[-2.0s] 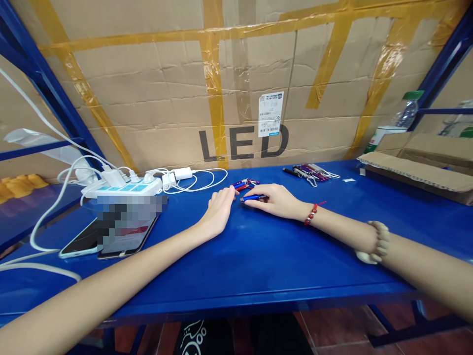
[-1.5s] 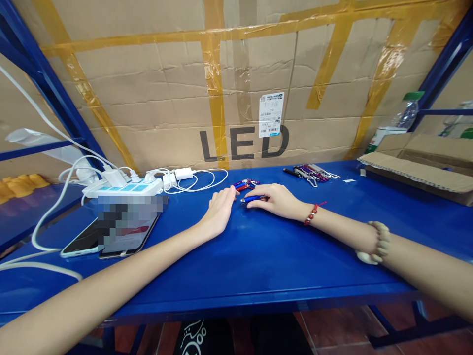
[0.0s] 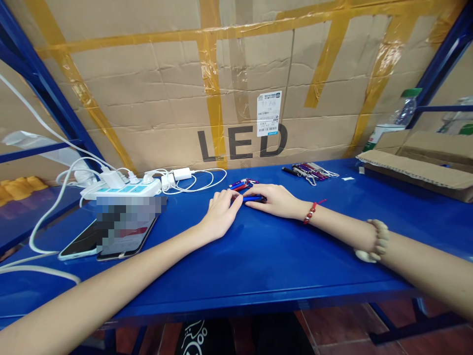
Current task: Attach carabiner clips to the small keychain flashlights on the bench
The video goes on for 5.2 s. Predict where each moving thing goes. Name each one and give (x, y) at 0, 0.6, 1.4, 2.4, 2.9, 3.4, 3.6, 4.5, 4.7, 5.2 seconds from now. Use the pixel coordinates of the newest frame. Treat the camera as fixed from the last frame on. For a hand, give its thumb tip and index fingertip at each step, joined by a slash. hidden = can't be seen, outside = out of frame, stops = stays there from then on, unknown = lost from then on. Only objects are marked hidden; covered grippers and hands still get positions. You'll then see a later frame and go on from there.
right hand: (247, 203)/(240, 198) (247, 203)/(240, 198) (247, 203)/(242, 199) (248, 202)/(241, 195) (252, 197)/(248, 200) (261, 185)/(262, 176) (259, 187)/(269, 175) (266, 182)/(280, 174) (268, 182)/(282, 175) (271, 180)/(285, 171)

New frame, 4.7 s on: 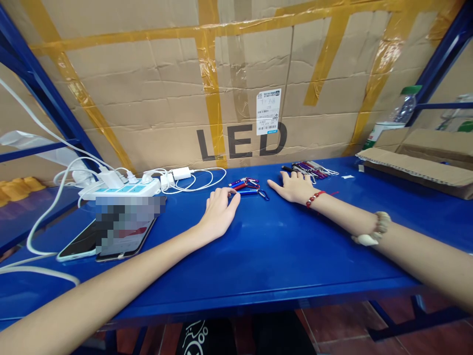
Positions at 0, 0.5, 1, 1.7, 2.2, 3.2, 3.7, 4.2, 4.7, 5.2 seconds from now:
black keychain flashlight: (288, 170) (288, 170) (286, 169) (284, 172) (282, 174) (279, 178) (277, 181) (275, 181) (268, 172) (266, 177)
right hand: (268, 180)/(282, 174) (271, 179)/(284, 170) (272, 179)/(281, 170) (272, 180)/(278, 176) (271, 181)/(277, 176) (274, 179)/(273, 183) (271, 180)/(268, 180) (271, 183)/(266, 179) (262, 174)/(258, 171) (257, 176)/(250, 174)

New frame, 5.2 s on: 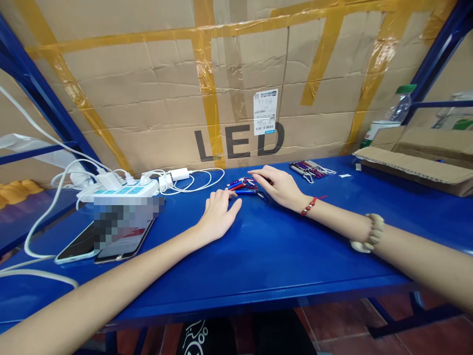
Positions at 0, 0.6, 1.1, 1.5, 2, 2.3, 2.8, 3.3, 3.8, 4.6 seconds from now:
black keychain flashlight: (262, 177) (254, 194) (252, 198) (253, 199) (253, 200) (253, 200) (253, 201) (253, 200) (253, 201) (252, 192)
right hand: (255, 176)/(248, 174) (244, 200)/(237, 194) (245, 203)/(239, 199) (245, 204)/(239, 201) (245, 205)/(240, 202) (246, 205)/(241, 203) (245, 205)/(241, 203) (245, 205)/(240, 203) (246, 205)/(241, 203) (244, 197)/(234, 188)

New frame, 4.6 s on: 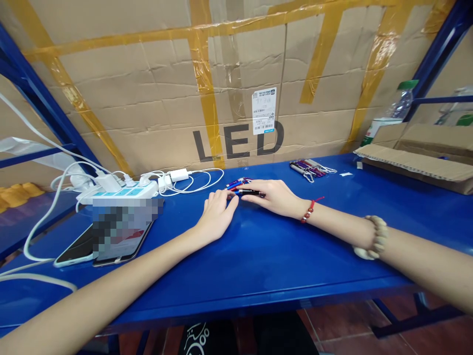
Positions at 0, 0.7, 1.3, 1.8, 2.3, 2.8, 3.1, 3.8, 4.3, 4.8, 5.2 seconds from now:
left hand: (237, 196)/(237, 199) (234, 193)/(237, 198) (234, 192)/(237, 197) (228, 193)/(237, 199) (229, 195)/(236, 199) (227, 194)/(236, 199) stops
right hand: (243, 197)/(234, 188) (245, 192)/(236, 183) (243, 199)/(236, 195) (242, 202)/(236, 198) (242, 202)/(235, 198) (242, 201)/(236, 197) (242, 201)/(236, 197) (241, 204)/(238, 199) (241, 204)/(238, 201) (241, 207)/(238, 204) (241, 209)/(237, 204)

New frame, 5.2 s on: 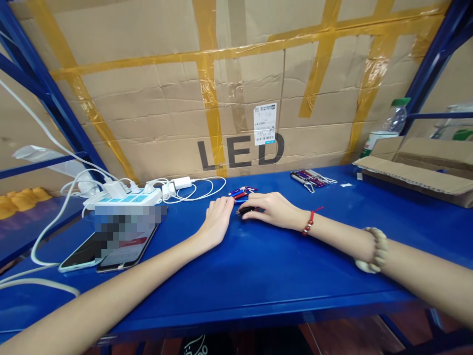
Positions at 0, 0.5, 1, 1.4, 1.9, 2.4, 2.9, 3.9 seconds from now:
black keychain flashlight: (251, 210) (249, 206) (249, 207) (247, 205) (247, 207) (245, 205) (245, 201) (245, 201)
right hand: (242, 218)/(238, 213) (241, 213)/(238, 208) (242, 212)/(238, 209) (242, 211)/(238, 207) (242, 212)/(239, 209) (246, 208)/(236, 204) (267, 188)/(265, 177) (287, 182)/(296, 179)

